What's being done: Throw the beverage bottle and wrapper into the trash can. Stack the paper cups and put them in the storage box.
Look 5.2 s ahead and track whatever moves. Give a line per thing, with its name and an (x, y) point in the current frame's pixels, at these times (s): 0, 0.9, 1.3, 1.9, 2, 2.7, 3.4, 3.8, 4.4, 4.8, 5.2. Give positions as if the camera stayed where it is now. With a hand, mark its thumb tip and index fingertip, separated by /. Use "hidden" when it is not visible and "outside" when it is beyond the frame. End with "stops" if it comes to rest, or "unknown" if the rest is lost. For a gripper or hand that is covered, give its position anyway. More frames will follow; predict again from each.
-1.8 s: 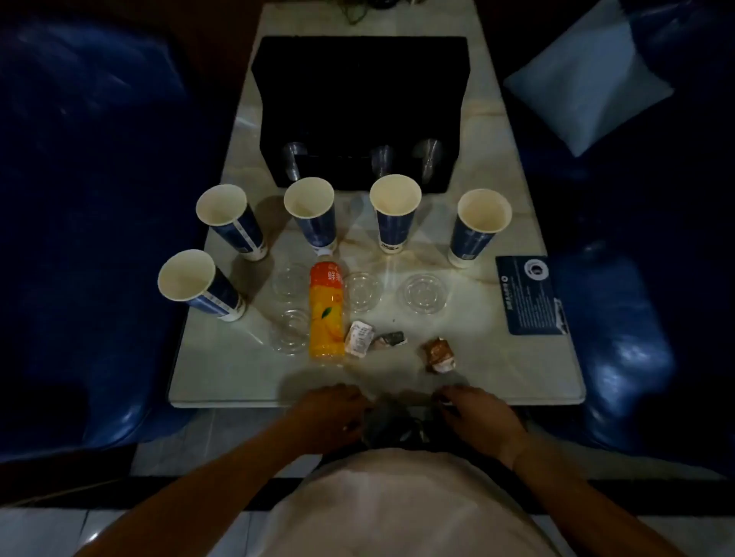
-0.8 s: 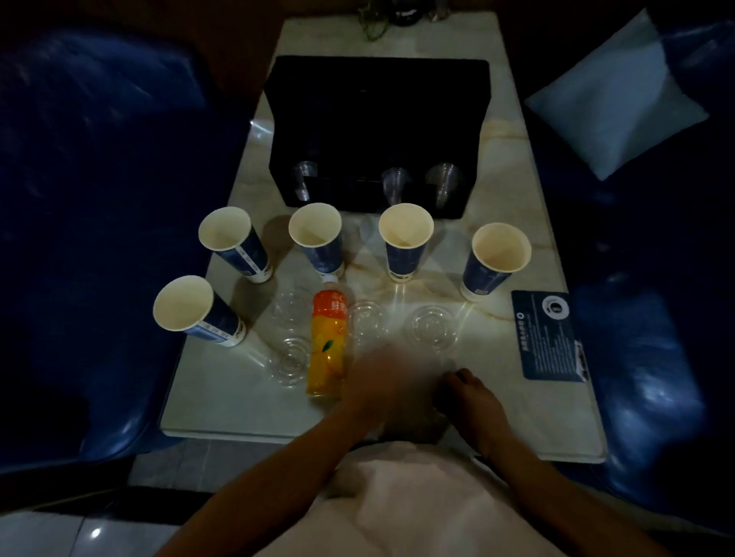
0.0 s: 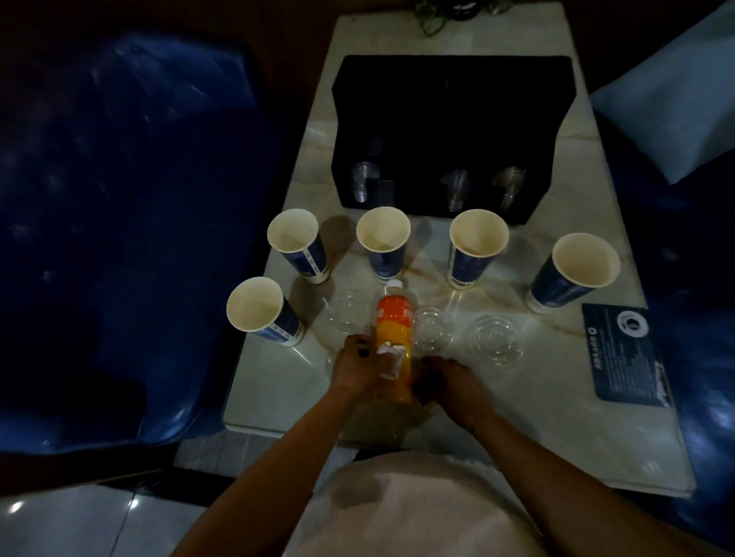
orange juice bottle: (394, 342) (398, 358) (464, 452) outside outside (523, 533) (544, 505) (543, 517) (543, 517) (543, 517) hidden
small crumpled printed wrapper: (390, 359) (400, 375) (456, 475) outside outside (535, 534) (550, 515) hidden hidden hidden hidden
white snack wrapper: (431, 396) (445, 419) (545, 548) outside outside outside hidden hidden hidden hidden hidden
brown snack wrapper: (425, 385) (461, 422) (548, 551) outside outside outside hidden hidden hidden hidden hidden
left hand: (398, 350)/(379, 342) (406, 370)/(393, 360) (469, 482)/(467, 460) outside outside (544, 536)/(529, 530) (549, 517)/(534, 494) (535, 536)/(529, 523) outside outside outside/(447, 548)
right hand: (421, 381)/(416, 368) (452, 429)/(466, 416) outside/(559, 553) outside outside outside (557, 542)/(555, 538) outside outside outside outside

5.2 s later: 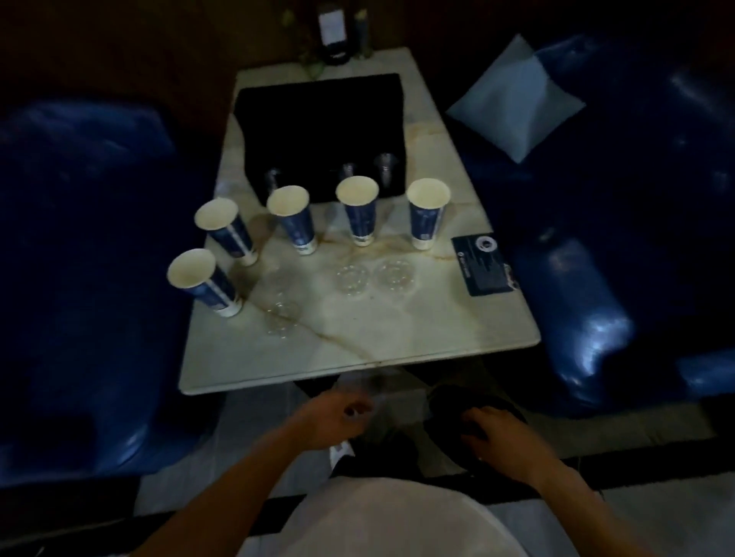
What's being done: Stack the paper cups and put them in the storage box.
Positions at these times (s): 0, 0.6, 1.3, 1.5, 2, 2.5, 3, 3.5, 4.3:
blue paper cup: (204, 281) (204, 281) (204, 281) (204, 281) (205, 278) (212, 277) (259, 244) (324, 282) (325, 295)
blue paper cup: (226, 230) (226, 230) (226, 230) (226, 230) (266, 255) (343, 299) (348, 315) (346, 309) (322, 292)
left hand: (368, 421)/(370, 408) (243, 365)/(250, 344) (212, 279)/(196, 235) (215, 281)/(200, 237) (213, 280)/(186, 241) (208, 275)/(190, 238) (248, 247)/(240, 196) (331, 302)/(338, 254) (313, 239)/(314, 226)
right hand: (460, 432)/(456, 414) (334, 336)/(329, 323) (215, 239)/(195, 197) (214, 242)/(190, 203) (217, 244)/(200, 207) (287, 301)/(284, 248) (297, 308)/(331, 265) (308, 315)/(338, 270) (356, 257)/(355, 239)

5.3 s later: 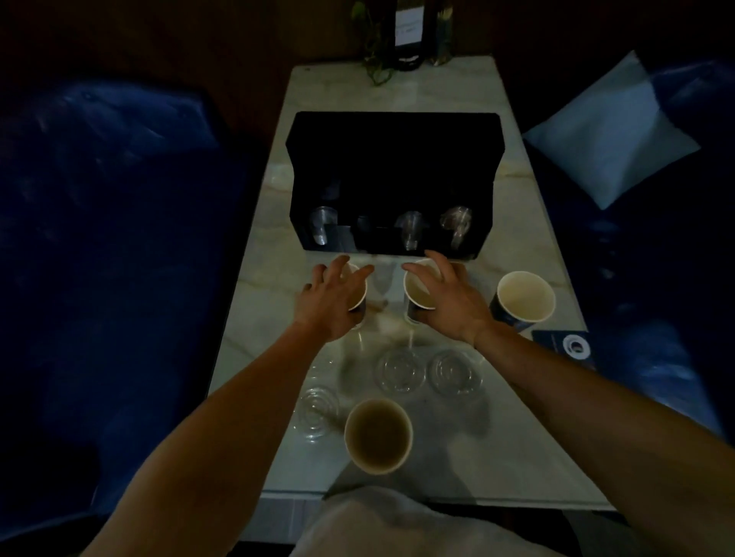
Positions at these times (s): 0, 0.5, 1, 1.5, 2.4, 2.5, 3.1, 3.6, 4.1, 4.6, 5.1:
blue paper cup: (350, 293) (348, 335) (334, 409) (380, 437) (378, 442) (377, 454) hidden hidden hidden hidden hidden
blue paper cup: (423, 291) (453, 381) (447, 440) (447, 439) (427, 426) (401, 436) (373, 440) (375, 442) (389, 439) stops
blue paper cup: (521, 301) (521, 301) (521, 301) (521, 301) (521, 301) (521, 301) (521, 301) (521, 301) (521, 301) (499, 320) (446, 335)
left hand: (363, 313)/(367, 265) (350, 356)/(344, 288) (332, 438)/(341, 358) (397, 475)/(406, 411) (406, 489)/(375, 382) (409, 482)/(380, 382) (398, 467)/(377, 401) (398, 478)/(381, 410) (402, 481)/(381, 406) stops
right hand: (415, 313)/(408, 266) (432, 410)/(438, 348) (425, 476)/(429, 408) (424, 471)/(429, 405) (402, 454)/(424, 372) (379, 469)/(389, 382) (340, 476)/(350, 408) (348, 466)/(358, 401) (475, 326)/(493, 264) (489, 320)/(487, 277) (439, 353)/(450, 271)

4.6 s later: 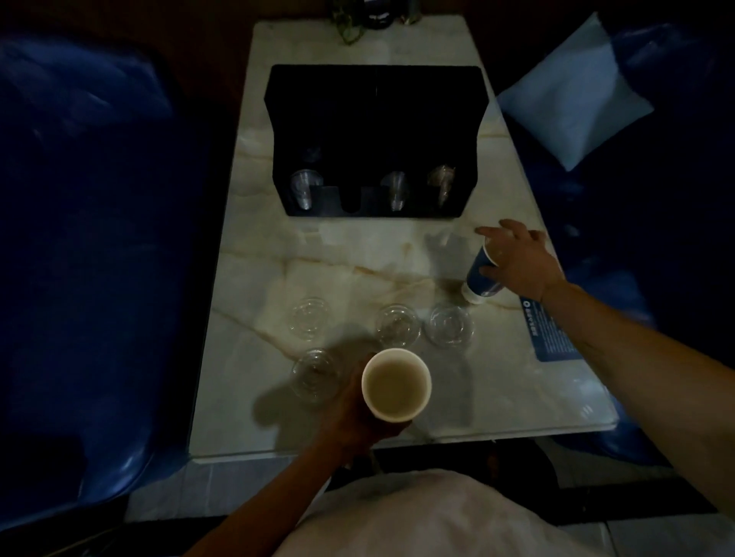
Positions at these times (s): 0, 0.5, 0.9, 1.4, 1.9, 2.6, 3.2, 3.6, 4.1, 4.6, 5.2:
blue paper cup: (395, 389) (396, 388) (395, 393) (393, 382) (399, 374) (411, 293) (322, 243) (294, 160) (271, 3) (290, 39) (299, 93)
blue paper cup: (489, 270) (447, 277) (403, 357) (392, 380) (408, 369) hidden hidden hidden hidden hidden hidden
left hand: (413, 419)/(386, 355) (413, 420)/(385, 353) (408, 420)/(389, 364) (401, 415)/(389, 365) (422, 399)/(390, 360) (384, 322)/(362, 298) (304, 222)/(280, 218) (283, 138)/(261, 113) outside (296, 33)/outside (302, 101)/(306, 65)
right hand: (482, 269)/(478, 228) (457, 282)/(466, 200) (407, 378)/(389, 301) (371, 412)/(362, 356) (389, 413)/(369, 355) (438, 266)/(443, 230) (350, 262)/(354, 231) (307, 213)/(310, 151) (343, 90)/(352, 59) stops

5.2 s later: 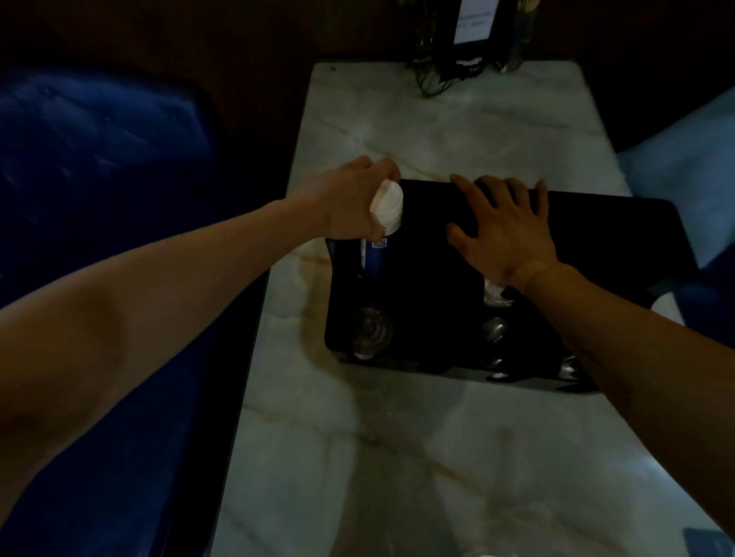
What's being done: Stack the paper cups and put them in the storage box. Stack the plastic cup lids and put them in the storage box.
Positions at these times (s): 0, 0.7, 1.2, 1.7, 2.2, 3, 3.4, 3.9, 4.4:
left hand: (381, 240)/(393, 183) (374, 251)/(388, 198) (358, 370)/(335, 318) outside outside outside/(361, 556) outside/(361, 532) outside/(363, 528) outside/(368, 544)
right hand: (449, 226)/(459, 176) (448, 223)/(462, 173) (495, 394)/(498, 349) outside outside outside outside outside outside

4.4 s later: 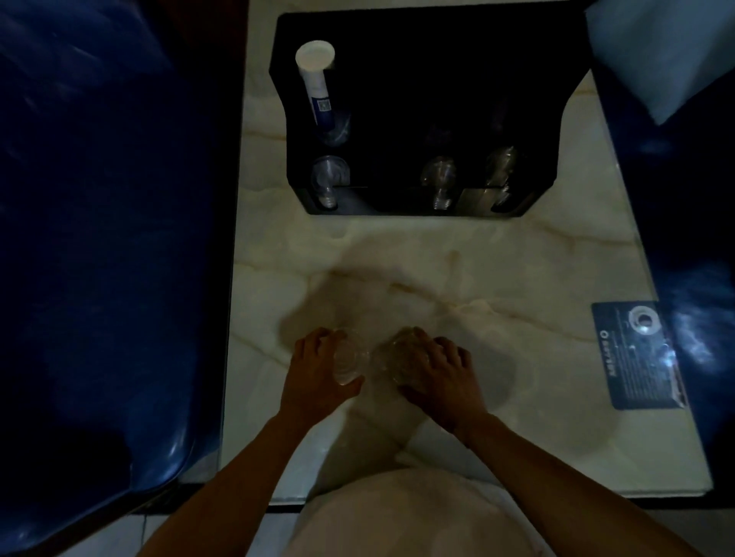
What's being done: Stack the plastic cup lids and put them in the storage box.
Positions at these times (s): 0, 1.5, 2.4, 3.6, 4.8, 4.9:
clear plastic cup lid: (347, 357) (409, 356) (411, 352) (319, 158) (334, 177) (333, 174)
clear plastic cup lid: (399, 358) (403, 356) (411, 351) (324, 169) (339, 185) (338, 182)
left hand: (364, 386)/(344, 337) (414, 401)/(407, 344) (411, 381)/(406, 343) (310, 193)/(314, 147) (325, 199)/(335, 158) (327, 195)/(333, 157)
right hand: (402, 391)/(406, 342) (441, 400)/(462, 342) (437, 390)/(461, 338) (387, 276)/(401, 241) stops

